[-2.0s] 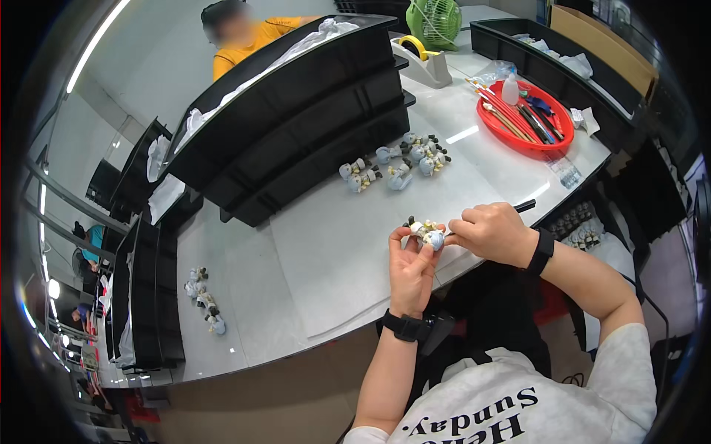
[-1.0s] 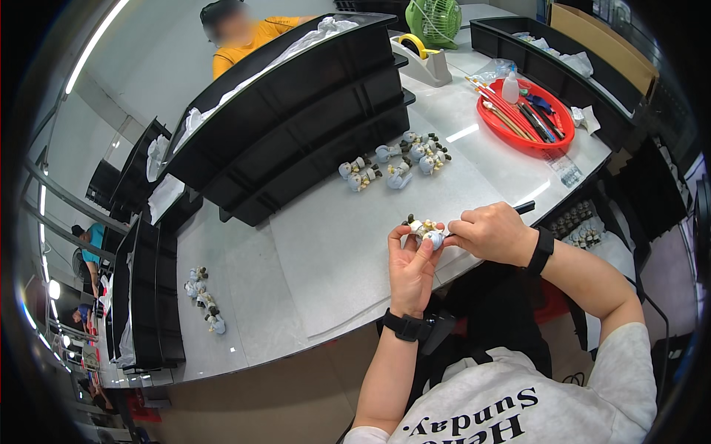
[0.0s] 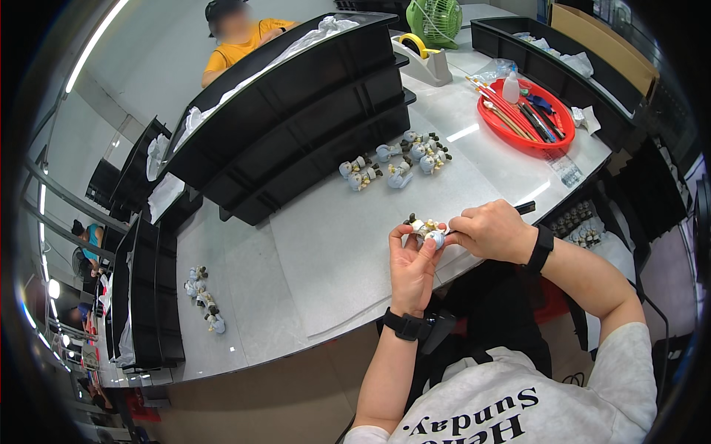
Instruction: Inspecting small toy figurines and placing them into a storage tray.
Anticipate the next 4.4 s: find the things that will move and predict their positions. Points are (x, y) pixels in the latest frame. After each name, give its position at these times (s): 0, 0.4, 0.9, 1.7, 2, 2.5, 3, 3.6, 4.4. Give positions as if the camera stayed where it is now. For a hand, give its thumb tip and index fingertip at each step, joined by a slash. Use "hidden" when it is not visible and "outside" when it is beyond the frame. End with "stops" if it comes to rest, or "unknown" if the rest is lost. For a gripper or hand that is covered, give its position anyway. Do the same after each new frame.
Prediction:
black utility knife: (494, 219) (494, 218) (494, 217) (494, 217) (494, 218) (494, 218) (494, 217) (495, 222) (494, 247)
right hand: (452, 240)/(464, 230) (453, 241)/(465, 231) (452, 241)/(465, 231) (453, 241)/(469, 232) (453, 240)/(468, 231) (452, 241)/(469, 232) (454, 241)/(465, 230) (453, 240)/(469, 232) (471, 277)/(474, 265)

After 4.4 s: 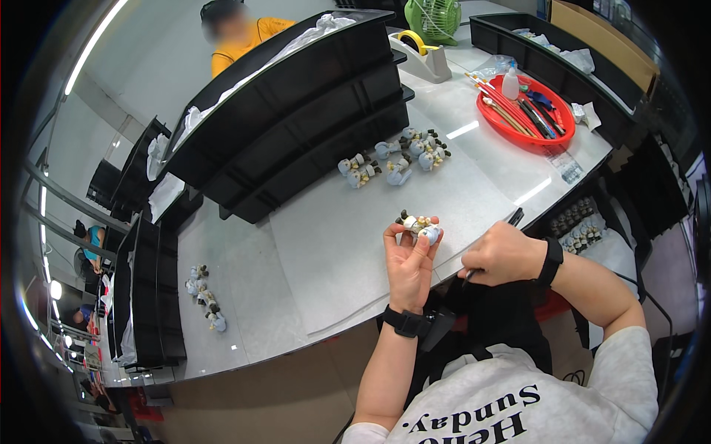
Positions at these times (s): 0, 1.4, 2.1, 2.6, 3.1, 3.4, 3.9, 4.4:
small blue-haired figurine: (420, 228) (420, 227) (422, 227) (424, 228) (433, 243) (445, 255) (606, 204) (597, 230)
black utility knife: (494, 244) (491, 211) (490, 212) (504, 171) stops
left hand: (424, 236)/(407, 222) (424, 236)/(406, 223) (427, 236)/(408, 223) (422, 236)/(409, 221) (408, 235)/(421, 221) (418, 234)/(425, 219) (423, 247)/(421, 232) (420, 253)/(419, 237)
right hand: (472, 274)/(474, 262) (453, 231)/(462, 224) (450, 233)/(461, 224) (477, 183)/(470, 173) (458, 229)/(430, 222) (461, 251)/(449, 243) (605, 211)/(608, 207) (600, 232)/(600, 231)

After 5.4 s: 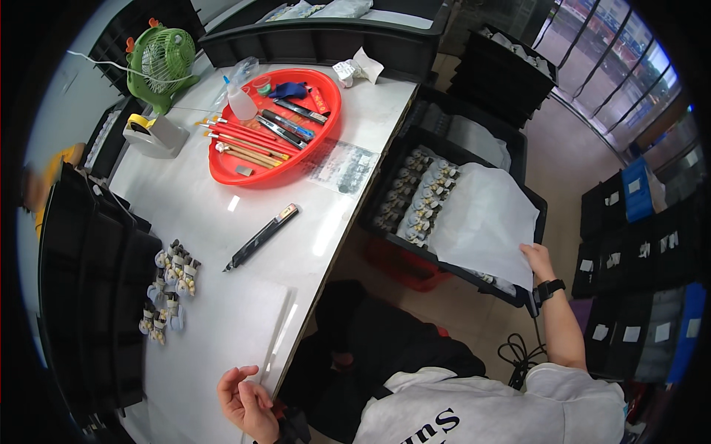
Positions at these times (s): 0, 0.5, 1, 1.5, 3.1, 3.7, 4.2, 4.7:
white liner sheet: (485, 224) (483, 215) (414, 177) (411, 185) (416, 181) (411, 193) stops
right hand: (520, 246)/(518, 251) (511, 187)/(498, 185) (398, 195)/(391, 191) (415, 178)/(417, 159) (389, 231)/(384, 225) (419, 177)/(420, 174) (413, 187)/(399, 180) (415, 184)/(403, 181)

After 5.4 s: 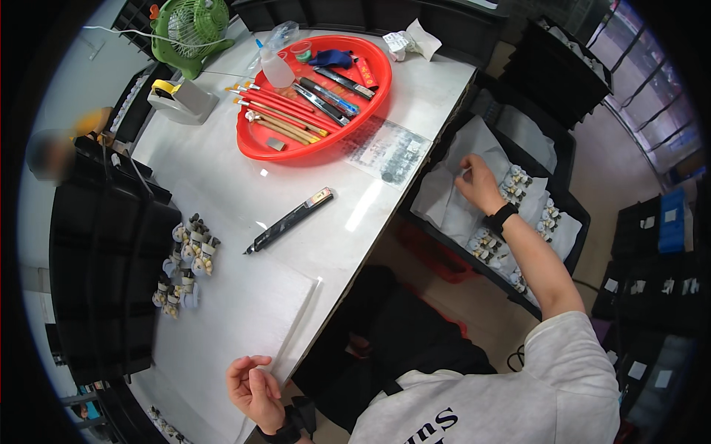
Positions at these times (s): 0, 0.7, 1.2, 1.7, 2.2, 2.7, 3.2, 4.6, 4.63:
left hand: (252, 369)/(245, 357) (449, 245)/(442, 231) (445, 231)/(440, 226) (443, 235)/(439, 235) (462, 230)/(441, 232) (460, 228)/(442, 232) (459, 232)/(443, 236) (211, 373)/(208, 361) (214, 372)/(211, 360)
right hand: (460, 180)/(460, 168) (453, 190)/(461, 173) (449, 186)/(456, 177) (473, 197)/(468, 184) (453, 185)/(458, 158) (457, 168)/(471, 145) (446, 191)/(460, 157) (172, 300)/(164, 295) (175, 293)/(167, 289)

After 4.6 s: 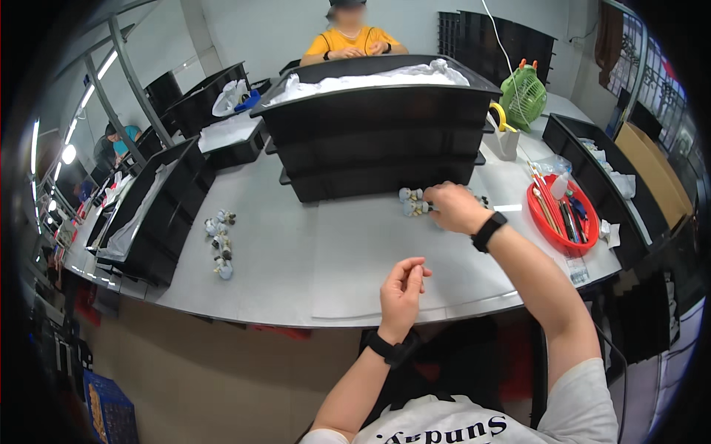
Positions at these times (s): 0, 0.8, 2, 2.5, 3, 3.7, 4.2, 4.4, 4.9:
small blue-haired figurine: (417, 209) (424, 276) (418, 280) (419, 281) (423, 278) (412, 290) (589, 297) (554, 318) (543, 324)
left hand: (417, 269)/(423, 262) (405, 270)/(409, 257) (404, 278)/(408, 264) (397, 272)/(407, 262) (410, 277)/(412, 264) (402, 288)/(408, 272) (394, 282)/(396, 268) (392, 281)/(395, 269) (398, 283)/(401, 273)
right hand: (436, 211)/(432, 203) (431, 286)/(434, 274) (431, 300)/(432, 278) (430, 299)/(433, 282) (437, 289)/(434, 287) (425, 300)/(424, 291) (585, 305)/(591, 302) (553, 322)/(557, 318) (553, 323)/(551, 318)

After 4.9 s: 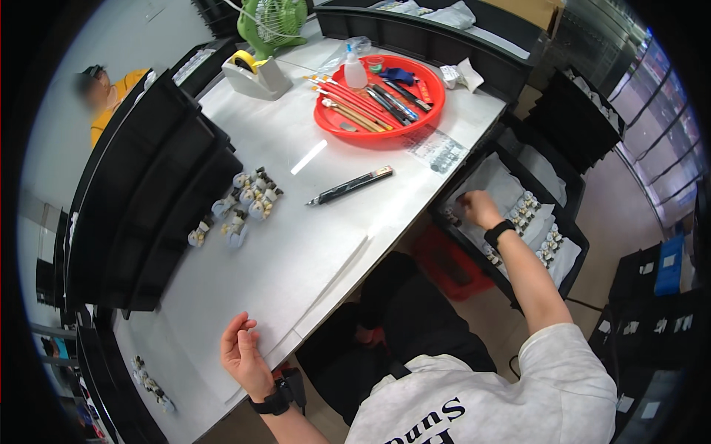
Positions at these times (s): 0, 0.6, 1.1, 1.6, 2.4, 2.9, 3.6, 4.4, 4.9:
small blue-haired figurine: (263, 205) (264, 208) (263, 257) (256, 313) (262, 318) (259, 315) (259, 320) (488, 162) (467, 199)
left hand: (241, 330)/(238, 317) (257, 329)/(256, 317) (252, 321)/(250, 306) (237, 322)/(239, 304) (243, 324)/(242, 304) (242, 325)/(237, 303) (253, 329)/(240, 309) (252, 339)/(241, 321) (253, 338)/(245, 323)
right hand: (465, 204)/(459, 200) (278, 201)/(265, 193) (272, 264)/(264, 246) (271, 320)/(264, 302) (288, 319)/(276, 313) (278, 329)/(268, 304) (275, 331)/(267, 311) (482, 178)/(490, 168) (468, 202)/(468, 194)

